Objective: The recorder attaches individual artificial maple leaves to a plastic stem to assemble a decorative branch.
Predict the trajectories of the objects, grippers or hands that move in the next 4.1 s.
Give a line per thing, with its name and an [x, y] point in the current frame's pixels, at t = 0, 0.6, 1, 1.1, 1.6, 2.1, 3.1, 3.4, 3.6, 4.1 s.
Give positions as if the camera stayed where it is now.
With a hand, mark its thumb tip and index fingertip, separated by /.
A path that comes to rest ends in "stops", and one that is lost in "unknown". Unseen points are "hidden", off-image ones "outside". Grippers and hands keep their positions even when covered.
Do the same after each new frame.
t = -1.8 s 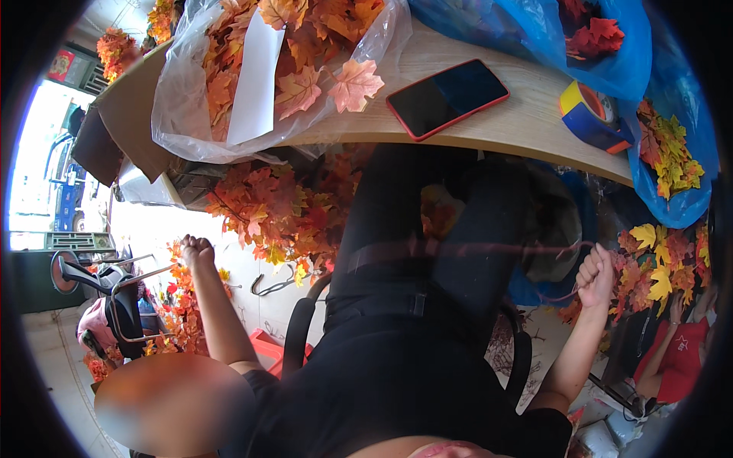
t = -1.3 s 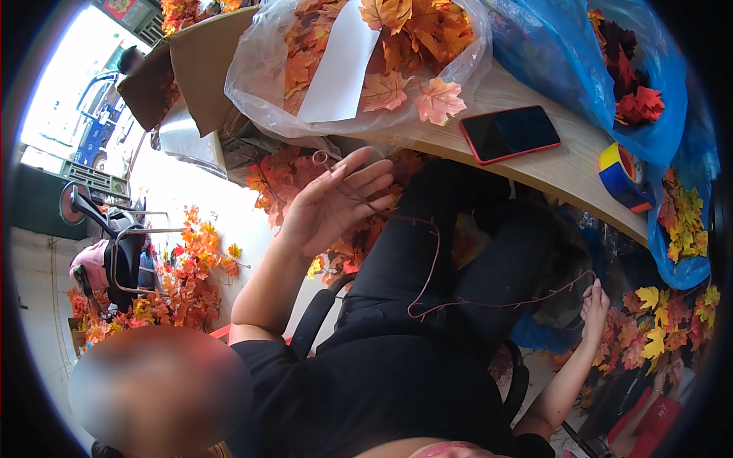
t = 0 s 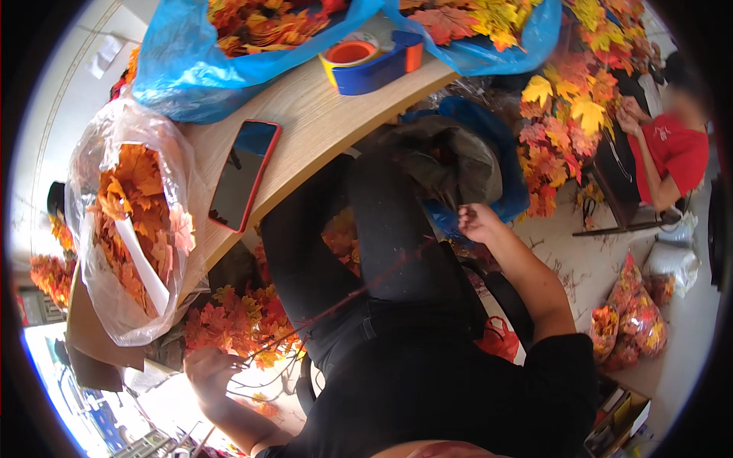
brown plastic branch stem: [349, 298] [362, 233] [360, 226] [353, 222] [329, 207] [290, 223] [285, 231] [292, 208] [288, 187] [301, 188]
orange and pink maple leaf pair: hidden hidden hidden hidden hidden hidden [459, 6] outside [380, 190] [348, 228]
left hand: [239, 364]/[229, 361] [372, 273]/[370, 244] [363, 243]/[369, 229] [351, 241]/[357, 231] [332, 252]/[332, 239] [289, 222]/[288, 206] [285, 229]/[290, 224] [287, 206]/[298, 209] [288, 189]/[302, 192] [302, 192]/[314, 201]
right hand: [464, 203]/[461, 209] [365, 261]/[357, 264] [362, 267]/[362, 263] [372, 214]/[357, 192] [325, 182]/[312, 201] [294, 202]/[300, 235] outside outside [367, 146]/[366, 139] [342, 195]/[327, 183]

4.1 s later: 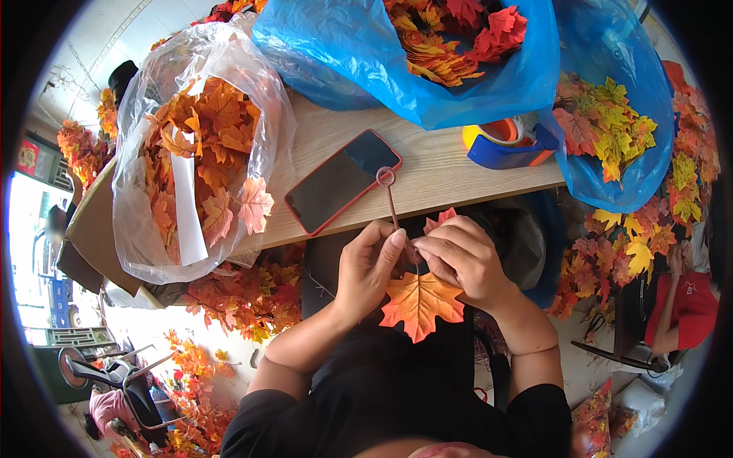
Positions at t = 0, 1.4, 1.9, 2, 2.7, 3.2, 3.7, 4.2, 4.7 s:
brown plastic branch stem: [397, 229] [410, 263] [403, 280] [407, 274] [411, 235] [392, 237] [384, 238] [389, 241] [390, 243]
orange and pink maple leaf pair: [425, 286] [429, 289] [412, 266] [412, 257] [439, 255] [417, 256] [394, 248] [388, 255] [399, 260]
yellow maple leaf sprig: hidden hidden [613, 122] [617, 108] [629, 112] [497, 308] [408, 307] [413, 314] [431, 312]
left hand: [399, 236]/[403, 245] [405, 281]/[411, 280] [399, 289]/[396, 279] [400, 286]/[397, 276] [411, 247]/[409, 240] [400, 250]/[402, 244] [388, 246]/[396, 243] [393, 256]/[398, 252] [394, 259]/[399, 259]
right hand: [431, 252]/[427, 240] [430, 257]/[425, 247] [609, 116]/[613, 123] [610, 99]/[612, 99] [643, 109]/[639, 99] [485, 253]/[486, 250] [425, 266]/[423, 257] [429, 268]/[424, 261] [420, 281]/[418, 264]

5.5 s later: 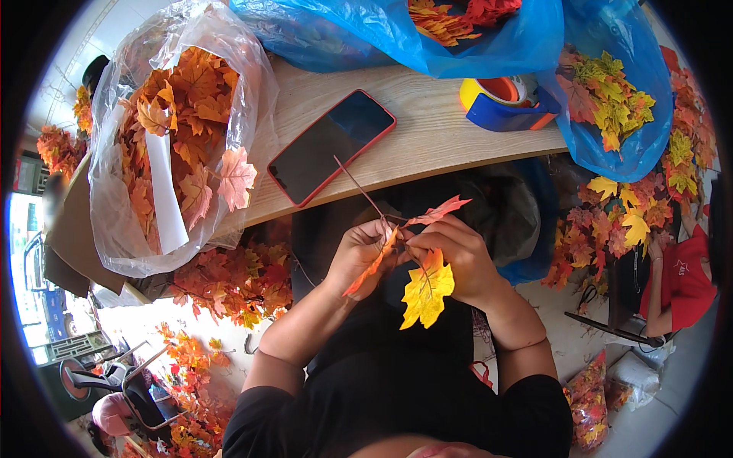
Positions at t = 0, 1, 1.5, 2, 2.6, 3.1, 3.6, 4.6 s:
brown plastic branch stem: [386, 222] [388, 224] [387, 223] [389, 222] [390, 222] [394, 227] [405, 220] [399, 252]
orange and pink maple leaf pair: [397, 235] [415, 255] [392, 238] [397, 237] [396, 235] [397, 246] [427, 245] [434, 253]
yellow maple leaf sprig: [427, 289] [442, 298] [430, 297] [430, 284] [410, 285] [444, 296] [473, 259] [477, 235]
left hand: [390, 236]/[398, 233] [399, 242]/[399, 238] [393, 235]/[404, 235] [390, 234]/[402, 234] [395, 236]/[406, 235] [399, 240]/[411, 241] [395, 236]/[411, 239] [412, 301]/[413, 298]
right hand: [416, 258]/[419, 244] [427, 262]/[431, 243] [413, 257]/[414, 240] [415, 260]/[417, 242] [418, 255]/[418, 242] [426, 268]/[425, 250] [435, 253]/[435, 227] [417, 239]/[405, 238]

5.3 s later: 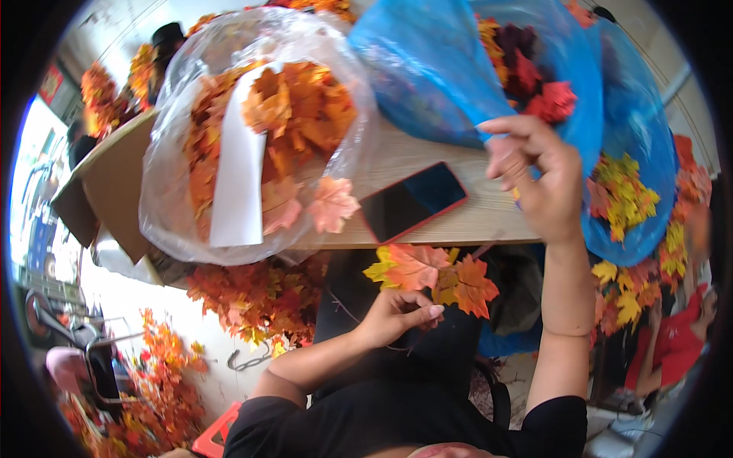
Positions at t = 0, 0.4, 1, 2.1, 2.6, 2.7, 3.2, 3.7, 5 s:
brown plastic branch stem: [435, 292] [407, 296] [409, 294] [420, 278] [420, 280] [422, 277] [426, 275] [431, 278] [463, 291]
orange and pink maple leaf pair: [444, 275] [411, 276] [411, 273] [421, 263] [420, 264] [422, 264] [427, 259] [430, 259] [465, 260]
yellow maple leaf sprig: [384, 268] [359, 277] [360, 276] [371, 271] [370, 272] [373, 271] [377, 268] [379, 272] hidden
orange maple leaf sprig: hidden [293, 111] [319, 72] [418, 193] [421, 194] [424, 193] [431, 330] [436, 334] [450, 316]
left hand: [436, 307]/[437, 315] [411, 307]/[410, 318] [413, 306]/[413, 316] [419, 289]/[421, 301] [419, 291]/[420, 303] [420, 290]/[421, 302] [429, 283]/[431, 294] [433, 286]/[432, 297] [436, 307]/[440, 313]
right hand: [493, 140]/[490, 120] [308, 144]/[307, 133] [332, 71]/[346, 69] [398, 157]/[389, 158] [413, 159]/[403, 155] [411, 160]/[405, 156] [447, 303]/[450, 296] [448, 305]/[452, 301] [464, 295]/[460, 285]

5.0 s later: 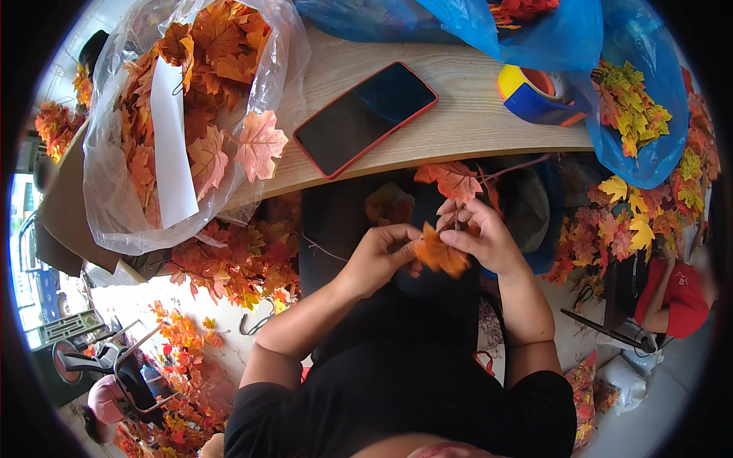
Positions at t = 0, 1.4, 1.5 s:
brown plastic branch stem: [454, 220] [415, 206] [415, 203]
orange maple leaf sprig: [440, 252] [455, 183] [457, 180]
left hand: [422, 242]/[429, 248] [409, 214]/[412, 219] [410, 213]/[413, 220]
right hand: [454, 225]/[448, 212] [602, 70]/[605, 72] [605, 70]/[609, 71]

